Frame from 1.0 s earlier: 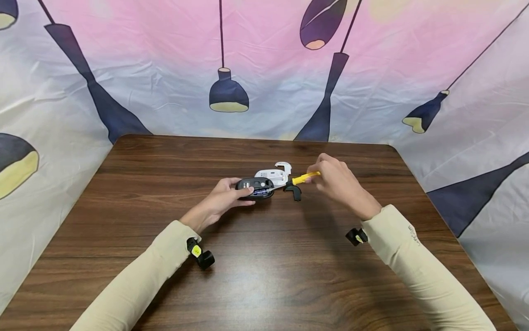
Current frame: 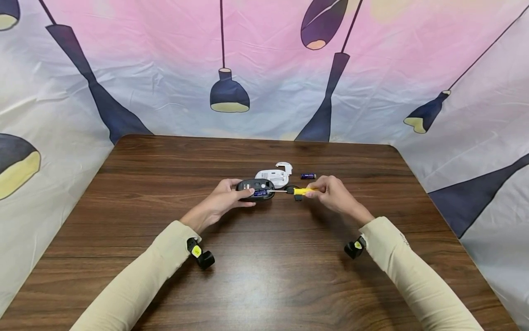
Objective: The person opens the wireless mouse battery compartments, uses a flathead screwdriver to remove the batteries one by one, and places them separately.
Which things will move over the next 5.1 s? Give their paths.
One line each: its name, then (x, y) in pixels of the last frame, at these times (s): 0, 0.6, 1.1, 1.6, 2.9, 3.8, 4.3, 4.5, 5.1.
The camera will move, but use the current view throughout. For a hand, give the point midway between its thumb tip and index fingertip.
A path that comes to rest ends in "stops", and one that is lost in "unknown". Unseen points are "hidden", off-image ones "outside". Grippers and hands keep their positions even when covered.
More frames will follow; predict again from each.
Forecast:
yellow-handled flathead screwdriver: (297, 191) (297, 194) (297, 191) (305, 188) (329, 181) stops
right hand: (300, 192) (298, 196) (300, 194) (310, 192) (329, 192) (325, 190) (325, 187) (319, 188) (285, 192)

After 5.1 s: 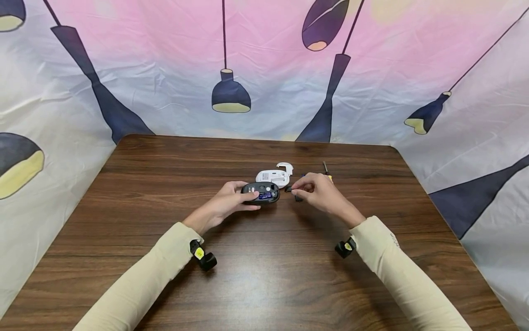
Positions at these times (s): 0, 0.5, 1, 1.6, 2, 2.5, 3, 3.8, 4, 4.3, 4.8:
blue AA battery: (266, 196) (267, 196) (267, 197) (267, 196) (267, 195) (266, 196) (267, 196) (280, 192) (287, 190) (296, 189) (309, 190)
right hand: (286, 192) (269, 194) (267, 197) (267, 195) (266, 194) (266, 195) (268, 194) (281, 189) (288, 187) (299, 186) (310, 188)

